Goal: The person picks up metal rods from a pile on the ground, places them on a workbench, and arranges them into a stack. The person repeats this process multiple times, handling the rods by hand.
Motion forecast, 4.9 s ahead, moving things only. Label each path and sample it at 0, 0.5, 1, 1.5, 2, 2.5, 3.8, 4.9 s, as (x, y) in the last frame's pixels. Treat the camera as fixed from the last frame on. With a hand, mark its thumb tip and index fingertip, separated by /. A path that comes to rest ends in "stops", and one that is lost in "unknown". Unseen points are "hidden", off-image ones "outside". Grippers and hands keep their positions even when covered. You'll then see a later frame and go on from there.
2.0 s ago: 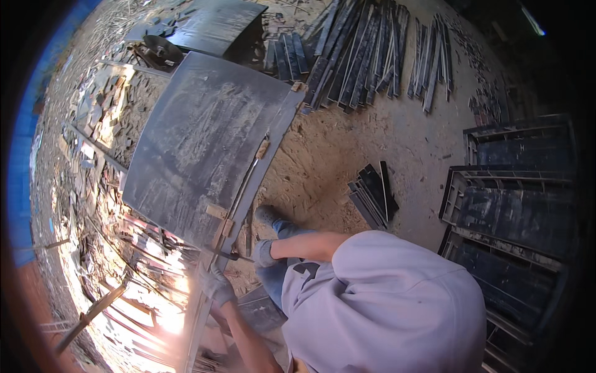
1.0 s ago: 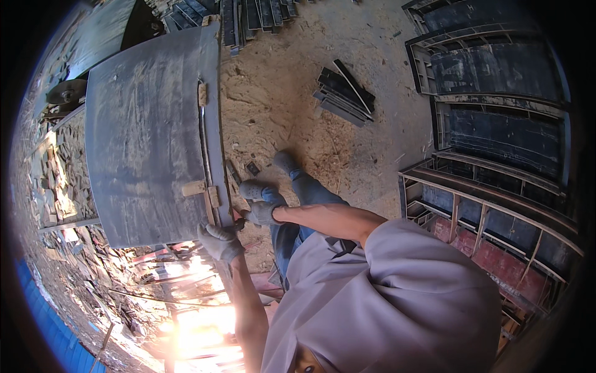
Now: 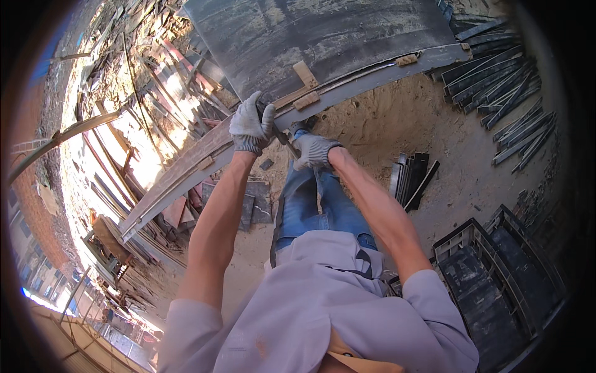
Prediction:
left hand: (273, 106)/(257, 92) (277, 107)/(261, 94) (275, 107)/(260, 94) (269, 106)/(257, 96) (268, 105)/(257, 95) (295, 84)/(280, 64) (305, 83)/(283, 62) (258, 117)/(255, 110)
right hand: (299, 168)/(301, 156) (293, 166)/(295, 163) (303, 156)/(292, 160) (282, 171)/(294, 160) (290, 156)/(291, 147) (283, 156)/(287, 145) (282, 150)/(289, 143) (321, 80)/(329, 75)

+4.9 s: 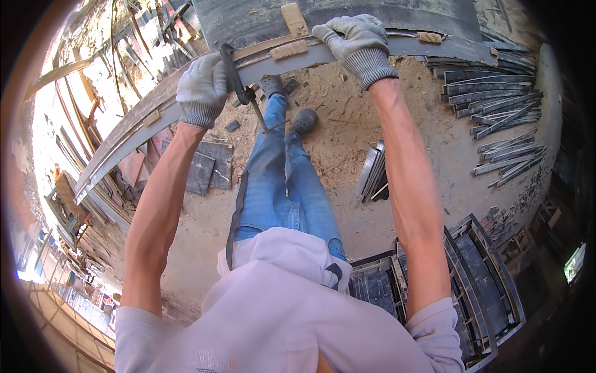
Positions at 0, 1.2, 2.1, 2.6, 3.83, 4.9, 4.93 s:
black metal C-clamp: (237, 82) (237, 82) (247, 79) (244, 81) (255, 77) (241, 79) (242, 77)
right hand: (315, 28)/(326, 26) (290, 83)/(317, 51) (273, 134)/(269, 130) (275, 124)/(260, 128) (265, 105)/(261, 114) (232, 140)/(262, 100) (230, 133)/(260, 96)

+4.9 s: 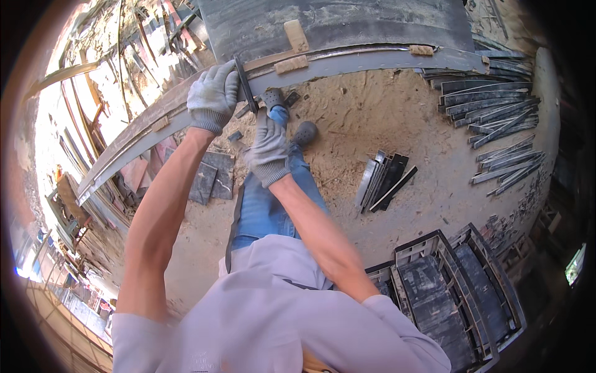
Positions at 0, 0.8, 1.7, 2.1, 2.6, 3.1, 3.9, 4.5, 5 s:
black metal C-clamp: (248, 90) (234, 94) (233, 92) (236, 93) hidden hidden hidden hidden hidden
bundle of long dark strips: hidden hidden hidden hidden hidden hidden (522, 181) (504, 167) (513, 168)
left hand: (235, 73)/(232, 62) (233, 76)/(231, 64) (224, 79)/(223, 67) (252, 84)/(233, 71) (370, 133)/(359, 130) (512, 146)/(507, 142) (498, 178)/(493, 177) (483, 157)/(474, 156) (484, 166)/(480, 167)
right hand: (235, 142)/(264, 108) (250, 123)/(255, 122) (254, 112)/(240, 125) (305, 146)/(311, 139) (374, 239)/(372, 241) (387, 229)/(380, 229) (483, 223)/(482, 224) (493, 161)/(490, 169) (486, 166)/(484, 174)

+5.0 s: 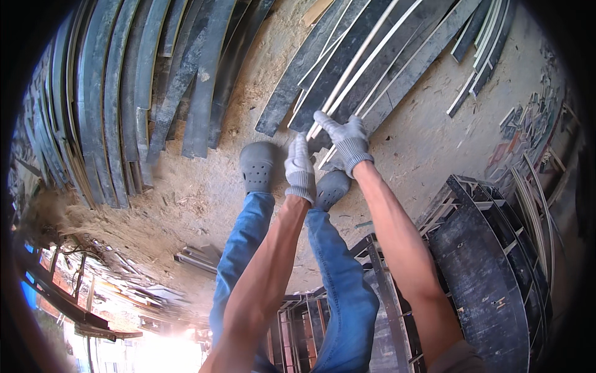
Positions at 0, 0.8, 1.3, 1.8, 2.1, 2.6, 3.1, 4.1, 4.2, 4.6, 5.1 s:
bundle of long dark strips: (368, 61) (377, 82) (411, 88) (579, 180) hidden hidden hidden outside outside outside hidden
left hand: (300, 135)/(307, 134) (278, 138)/(287, 136) (322, 90)/(299, 64) (373, 139)/(354, 125) (391, 308)/(394, 285) outside outside outside outside outside outside
right hand: (318, 117)/(358, 120) (328, 142)/(340, 132) (334, 152)/(346, 136) (397, 181)/(374, 172) (405, 325)/(404, 285) outside outside outside outside outside outside

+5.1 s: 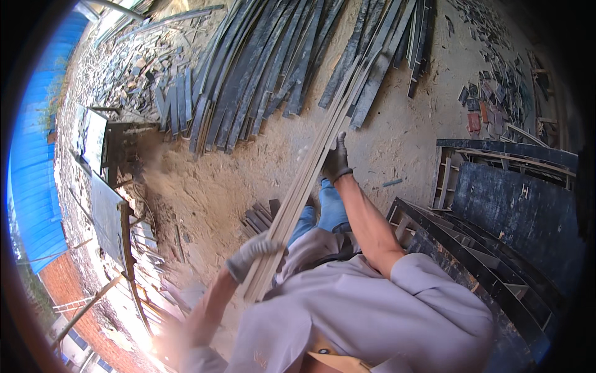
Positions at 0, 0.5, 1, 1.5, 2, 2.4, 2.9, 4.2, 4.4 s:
bundle of long dark strips: (326, 140) (313, 146) (184, 98) (66, 130) (48, 203) (82, 246) (105, 230) (115, 231) (116, 233)
left hand: (281, 243)/(287, 244) (267, 292)/(257, 264) (216, 277)/(194, 254) (183, 235)/(169, 228) (65, 242)/(64, 216) (84, 251)/(78, 231) (105, 241)/(107, 233) (119, 222)/(109, 213) (123, 226)/(116, 218)
right hand: (346, 134)/(315, 139) (327, 141)/(296, 149) (203, 131)/(142, 140) (62, 251)/(54, 224) (72, 218)/(73, 213) (101, 219)/(105, 214) (108, 209)/(93, 193) (115, 195)/(115, 194) (116, 210)/(110, 202)

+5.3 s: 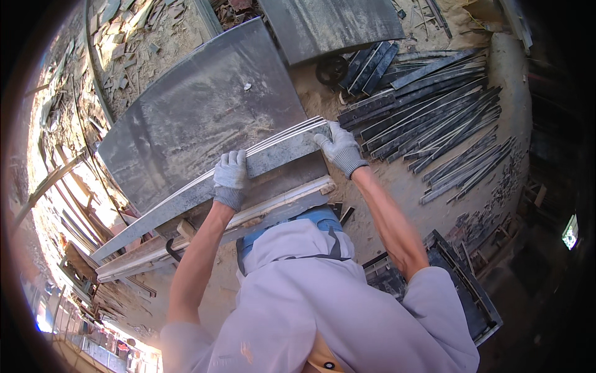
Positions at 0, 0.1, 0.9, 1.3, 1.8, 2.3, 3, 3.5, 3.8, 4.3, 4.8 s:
bundle of long dark strips: (219, 183) (217, 184) (205, 189) (190, 200) (196, 204) (215, 191) (219, 187) (219, 183) (220, 183) (221, 180) (220, 175)
dark sliding saw tabletop with fence: (210, 121) (210, 121) (210, 121) (210, 121) (205, 135) (204, 126) (205, 121) (204, 119) (204, 118) (206, 114) (205, 109)
left hand: (248, 178)/(243, 151) (251, 178)/(245, 152) (250, 174)/(247, 153) (225, 186)/(210, 160) (227, 193)/(216, 178) (231, 188)/(213, 169) (229, 186)/(212, 166) (229, 181)/(209, 166) (229, 180)/(209, 166) (228, 179)/(207, 163) (224, 176)/(205, 160)
right hand: (316, 136)/(323, 125) (316, 139)/(324, 128) (284, 149)/(271, 132) (288, 151)/(273, 132) (291, 158)/(279, 142) (285, 153)/(279, 141) (286, 155)/(275, 137) (284, 151)/(275, 134) stops

